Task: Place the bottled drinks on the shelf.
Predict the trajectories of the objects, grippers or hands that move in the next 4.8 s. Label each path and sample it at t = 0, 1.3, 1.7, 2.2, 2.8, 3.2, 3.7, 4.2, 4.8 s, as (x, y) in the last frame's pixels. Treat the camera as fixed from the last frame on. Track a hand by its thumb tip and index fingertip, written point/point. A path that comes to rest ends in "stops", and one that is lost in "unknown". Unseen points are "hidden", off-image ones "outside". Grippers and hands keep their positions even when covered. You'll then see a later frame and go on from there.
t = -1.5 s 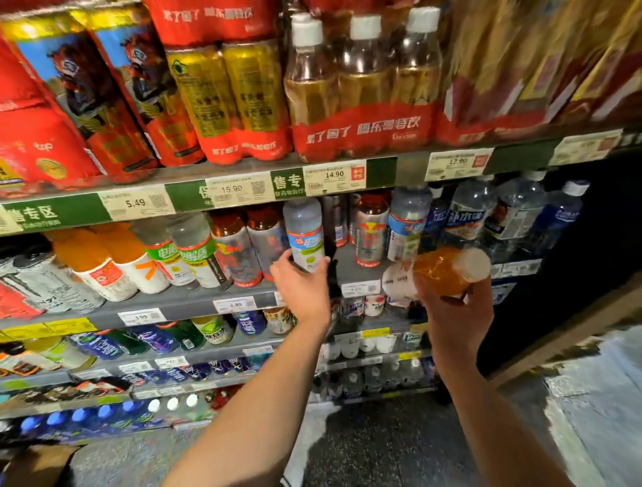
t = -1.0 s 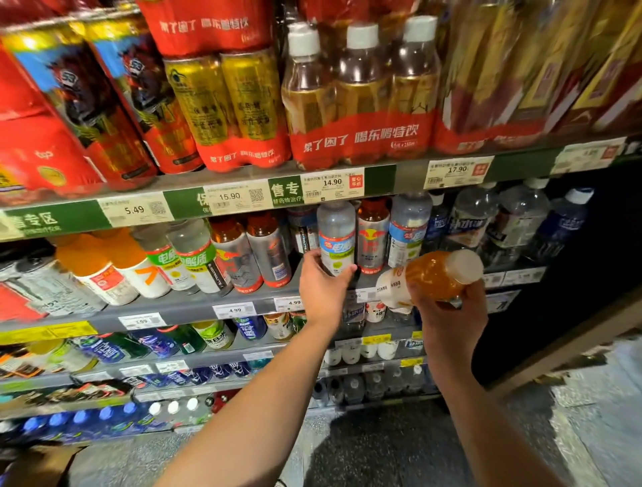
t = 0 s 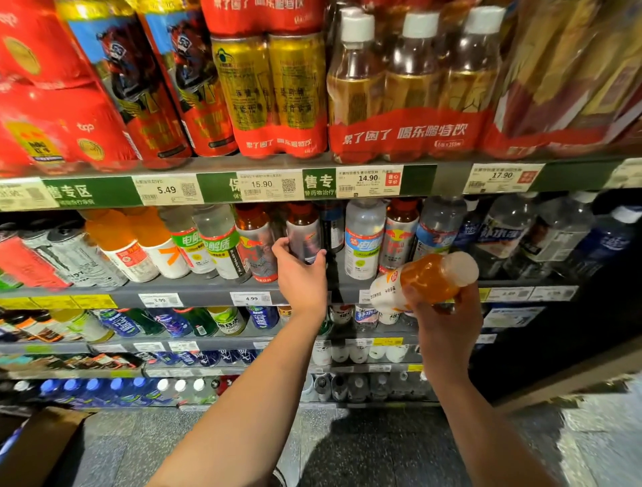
orange drink bottle with white label: (422, 281) (477, 297) (495, 310) (464, 301) (417, 294) (421, 297) (451, 310) (445, 302) (377, 293)
electrolyte bottle with light blue label: (363, 239) (366, 235) (369, 234) (330, 256) (298, 238) (306, 234) stops
red-capped bottle with silver label: (258, 244) (258, 244) (258, 244) (258, 244) (258, 244) (258, 244) (258, 244) (258, 244) (272, 238)
red-capped bottle with silver label: (304, 234) (337, 231) (337, 231) (337, 231) (337, 231) (337, 231) (355, 230) (368, 235) (368, 235)
left hand: (322, 249)/(290, 242) (387, 257)/(348, 244) (385, 256)/(351, 242) (360, 271)/(305, 254) (318, 257)/(284, 239) (340, 253)/(317, 238) (370, 252)/(339, 234) (350, 259)/(334, 243) (289, 256)/(251, 248)
right hand: (401, 284)/(439, 265) (459, 297)/(495, 289) (477, 306)/(514, 297) (444, 300)/(479, 291) (401, 294)/(434, 276) (401, 298)/(436, 285) (431, 309)/(468, 295) (426, 302)/(461, 287) (362, 293)/(398, 277)

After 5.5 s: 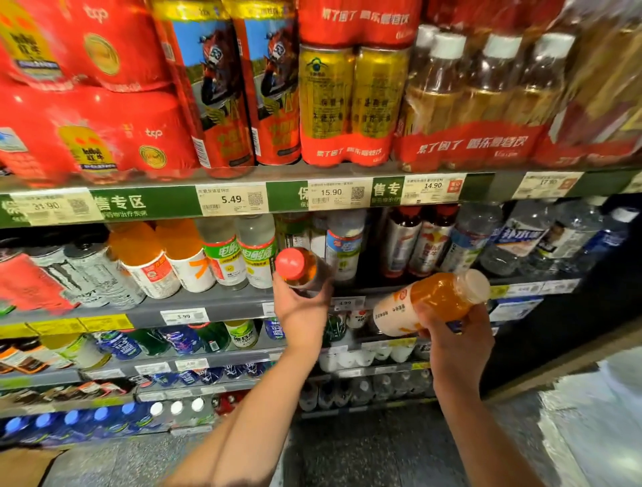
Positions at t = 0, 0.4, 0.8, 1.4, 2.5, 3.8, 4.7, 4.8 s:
orange drink bottle with white label: (429, 302) (462, 293) (485, 295) (485, 297) (441, 288) (415, 301) (396, 299) (392, 299)
red-capped bottle with silver label: (303, 272) (382, 256) (384, 243) (375, 242) stops
electrolyte bottle with green label: (258, 251) (258, 251) (258, 251) (258, 251) (258, 251) (260, 249) (304, 247) (304, 248)
left hand: (333, 280)/(301, 265) (398, 280)/(370, 258) (401, 263)/(372, 252) (399, 258)/(365, 260) (351, 262)/(330, 257) (288, 258)/(242, 259) (325, 264)/(288, 248) (317, 264)/(278, 251)
right hand: (418, 303)/(445, 287) (462, 295)/(475, 282) (483, 296)/(500, 278) (491, 303)/(498, 284) (442, 289)/(453, 273) (414, 305)/(429, 281) (392, 303)/(409, 281) (386, 302)/(403, 281)

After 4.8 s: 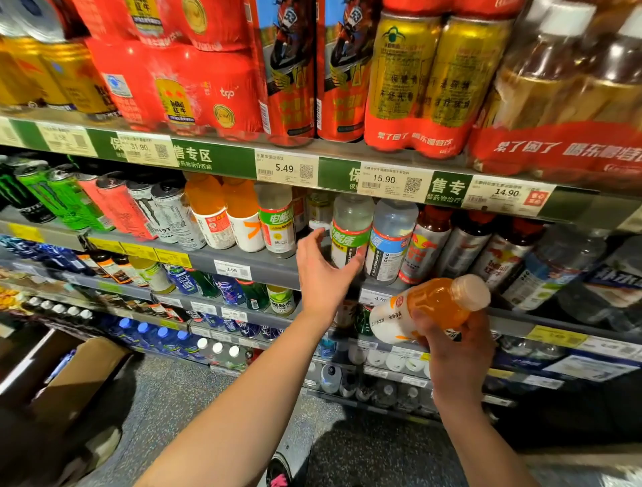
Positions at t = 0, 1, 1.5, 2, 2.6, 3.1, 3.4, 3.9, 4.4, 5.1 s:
orange drink bottle with white label: (428, 308) (405, 304) (345, 277) (273, 228) stops
electrolyte bottle with light blue label: (551, 268) (551, 268) (551, 268) (551, 268) (551, 268) (551, 268) (551, 268) (551, 269) (625, 329) outside
red-capped bottle with silver label: (505, 254) (505, 254) (505, 254) (505, 254) (505, 254) (505, 254) (505, 254) (505, 254) (499, 257) (539, 259)
electrolyte bottle with green label: (277, 220) (303, 225) (314, 217) (314, 217) (314, 217) (310, 227) stops
left hand: (359, 253)/(325, 230) (319, 245)/(286, 229) (291, 248)/(270, 230) (206, 230)/(195, 220) (213, 239)/(208, 233) (298, 265)/(299, 261) (384, 287)/(387, 274) (473, 292)/(462, 273) (503, 299)/(481, 258) (551, 287)/(516, 268)
right hand: (417, 308)/(446, 293) (392, 306)/(424, 285) (325, 284)/(358, 262) (240, 230)/(274, 221) (250, 213)/(279, 225) (356, 253)/(367, 257) (498, 275)/(543, 286) (523, 282)/(562, 269) (561, 325)/(609, 321) (634, 340)/(632, 328)

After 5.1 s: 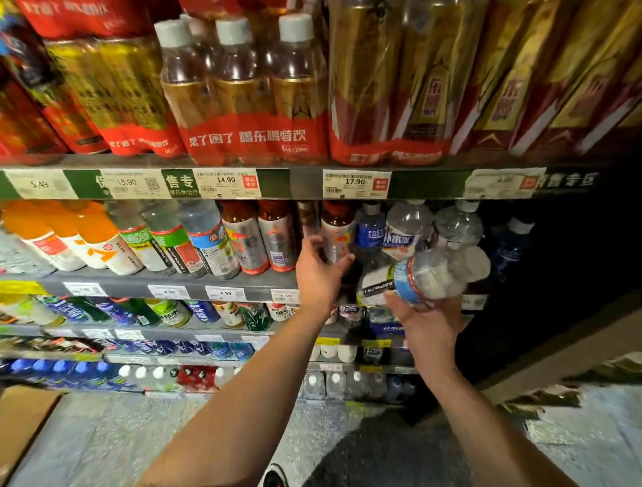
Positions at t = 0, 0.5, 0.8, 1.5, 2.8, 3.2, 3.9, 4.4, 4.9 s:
electrolyte bottle with light blue label: (421, 277) (391, 269) (388, 275) (388, 277) (348, 277) (265, 251) (238, 232) (241, 239) (241, 239)
red-capped bottle with silver label: (245, 237) (245, 237) (245, 237) (245, 237) (272, 237) (274, 233) stops
red-capped bottle with silver label: (278, 235) (277, 231) (287, 230) (305, 239) stops
left hand: (353, 256)/(326, 244) (292, 251)/(266, 240) (302, 245)/(273, 236) (287, 257)/(265, 244) (284, 265)/(263, 241) (209, 254)/(193, 249) (209, 264)/(200, 246) (231, 272)/(223, 258) (342, 283)/(332, 268)
right hand: (384, 289)/(413, 280) (351, 289)/(385, 265) (352, 295)/(386, 272) (354, 299)/(386, 272) (317, 307)/(346, 277) (225, 272)/(270, 248) (210, 245)/(251, 227) (244, 255)/(267, 242) (377, 255)/(400, 250)

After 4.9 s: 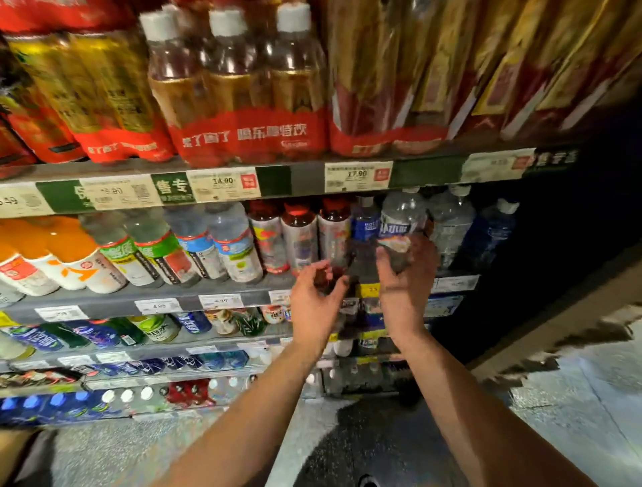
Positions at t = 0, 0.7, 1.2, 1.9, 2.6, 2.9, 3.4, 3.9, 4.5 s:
large clear bottle with blue and white label: (400, 223) (399, 226) (407, 227) (412, 230) stops
large clear bottle with blue and white label: (447, 224) (447, 224) (444, 224) (447, 224) (458, 221) stops
small Pocari Sweat bottle with blue label: (365, 225) (365, 225) (365, 225) (378, 221) (375, 228) (375, 232) (372, 230) (374, 229) (375, 237)
left hand: (345, 277)/(333, 264) (405, 250)/(380, 226) (422, 244)/(391, 236) (393, 236)/(370, 211) (411, 260)/(400, 237) (389, 253)/(359, 238) (390, 255)/(354, 240) (388, 254)/(355, 232) (388, 258)/(363, 246)
right hand: (378, 247)/(399, 240) (424, 240)/(454, 226) (424, 242)/(449, 225) (427, 242)/(454, 223) (437, 235)/(471, 214) (440, 235)/(475, 216) stops

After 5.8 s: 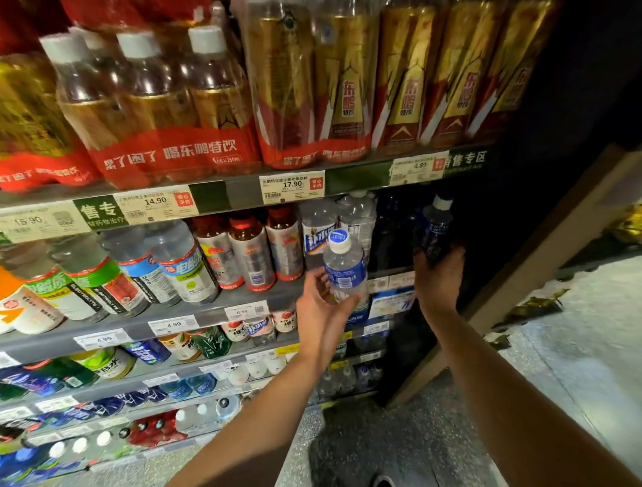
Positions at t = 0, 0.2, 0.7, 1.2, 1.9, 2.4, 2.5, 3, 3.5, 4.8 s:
small Pocari Sweat bottle with blue label: (345, 267) (379, 254) (392, 230) (391, 236) (392, 230) (392, 231) (392, 231) (392, 231) hidden hidden
clear bottle with pink and blue label: (260, 329) (260, 329) (260, 329) (260, 329) (260, 329) (260, 329) (260, 329) (260, 329) (260, 329) (243, 326)
left hand: (361, 295)/(332, 272) (393, 281)/(366, 259) (407, 253)/(382, 236) (360, 254)/(339, 251) (344, 252)/(306, 240) (324, 281)/(292, 262) (303, 308)/(280, 288) (253, 380)/(240, 361) (268, 346)/(245, 329) (257, 328)/(225, 322)
right hand: (417, 253)/(446, 242) (420, 245)/(433, 241) (418, 249)/(439, 227) (412, 250)/(438, 227) (389, 248)/(409, 230) (359, 275)/(373, 261) (334, 296)/(348, 284) (293, 359)/(308, 349) (275, 338)/(292, 318) (270, 317)/(300, 300)

